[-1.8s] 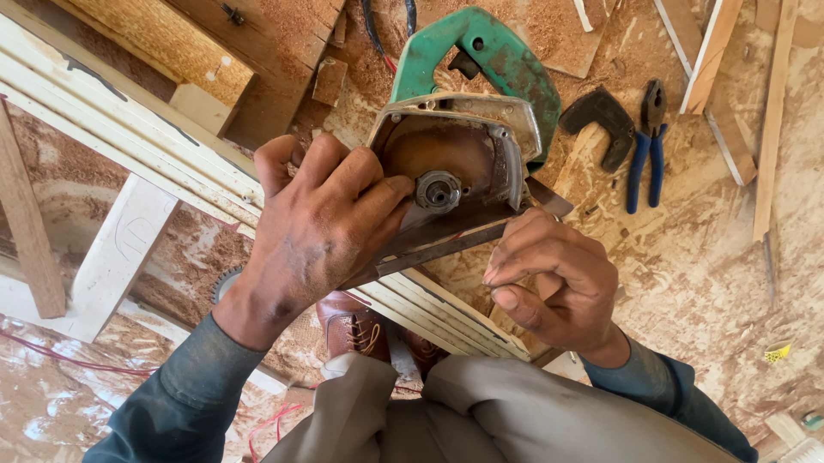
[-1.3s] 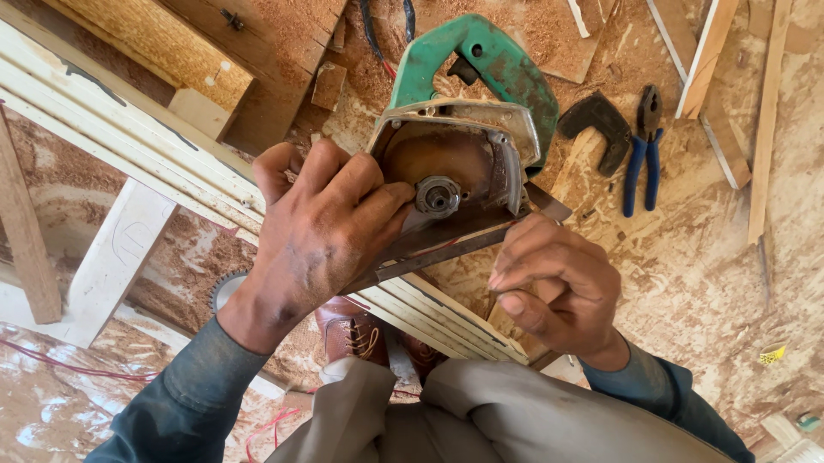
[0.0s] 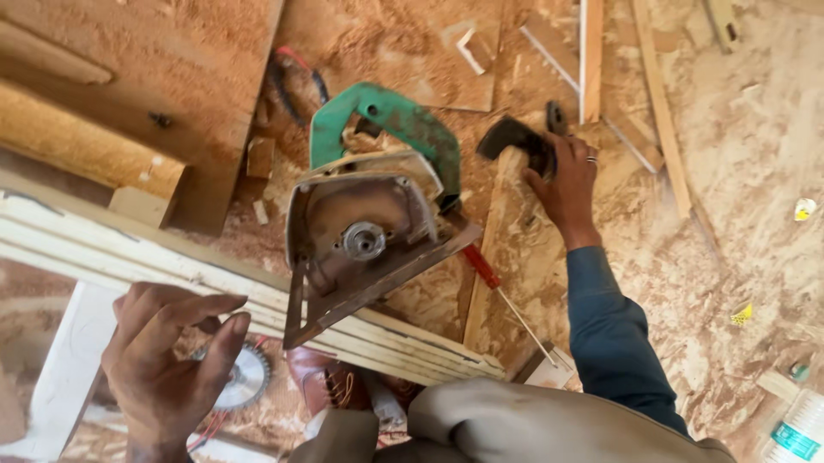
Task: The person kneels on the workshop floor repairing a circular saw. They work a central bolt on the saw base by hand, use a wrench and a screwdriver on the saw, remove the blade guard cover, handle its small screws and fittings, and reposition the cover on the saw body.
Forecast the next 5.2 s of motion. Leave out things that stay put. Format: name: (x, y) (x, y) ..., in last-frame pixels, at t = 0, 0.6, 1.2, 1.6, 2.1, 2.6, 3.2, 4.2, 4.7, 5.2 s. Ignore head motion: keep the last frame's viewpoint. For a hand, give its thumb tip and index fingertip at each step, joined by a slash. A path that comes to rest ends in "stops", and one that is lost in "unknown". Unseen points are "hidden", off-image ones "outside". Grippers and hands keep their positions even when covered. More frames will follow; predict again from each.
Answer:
round toothed saw blade: (237, 373) (237, 373) (237, 373) (236, 378) (238, 394) (225, 387) (230, 365) (213, 367) stops
small dark metal screw: (241, 306) (227, 307) (218, 328) hidden hidden hidden hidden hidden hidden hidden
left hand: (246, 315)/(228, 298) (231, 311)/(219, 300) (232, 321)/(213, 309) (257, 361)/(213, 324) (248, 376)/(229, 351) (225, 378)/(211, 363) (238, 362)/(217, 319) (194, 356)/(182, 338) (247, 366)/(242, 357) (362, 388)/(385, 355)
right hand: (516, 164)/(540, 116) (517, 142)/(539, 113) (475, 235)/(483, 208) (472, 233)/(474, 206) (468, 234)/(472, 211) (480, 228)/(479, 202) (435, 206)/(445, 178) (475, 212)/(481, 198) (418, 260)/(416, 239) (402, 374)/(410, 360)

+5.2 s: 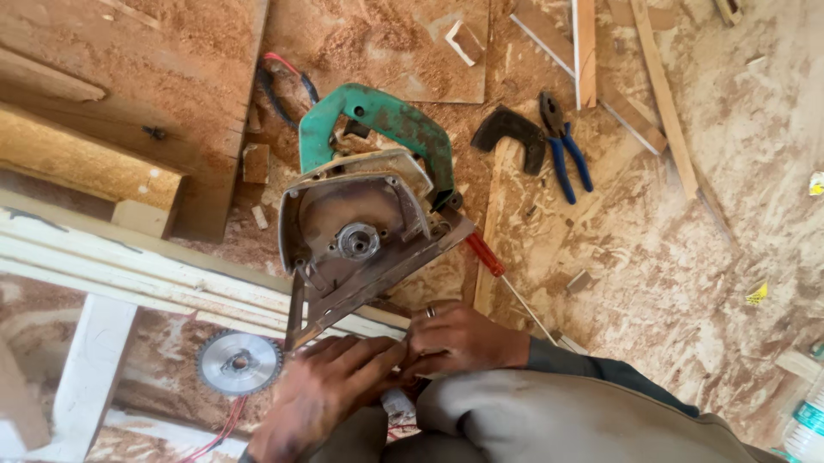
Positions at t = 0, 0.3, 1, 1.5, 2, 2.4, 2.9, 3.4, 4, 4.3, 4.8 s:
small dark metal screw: hidden hidden (351, 249) (351, 254) (350, 252) (349, 253) (342, 248) (315, 277) (274, 322) (340, 343) (436, 373)
left hand: (371, 384)/(391, 350) (378, 395)/(400, 365) (348, 281)/(337, 261) (343, 263)/(338, 250) (344, 261)/(340, 246) (343, 262)/(338, 248) (339, 267)/(334, 248) (346, 270)/(343, 253) (285, 328)/(260, 318) (398, 434)/(375, 406) (437, 390)/(421, 366)
right hand: (408, 369)/(416, 355) (425, 368)/(424, 344) (489, 250)/(488, 242) (479, 252)/(479, 241) (481, 247)/(482, 238) (481, 248)/(481, 239) (481, 248)/(481, 239) (478, 247)/(478, 238) (473, 267)/(476, 259) (477, 345)/(487, 338) (451, 373)/(459, 367)

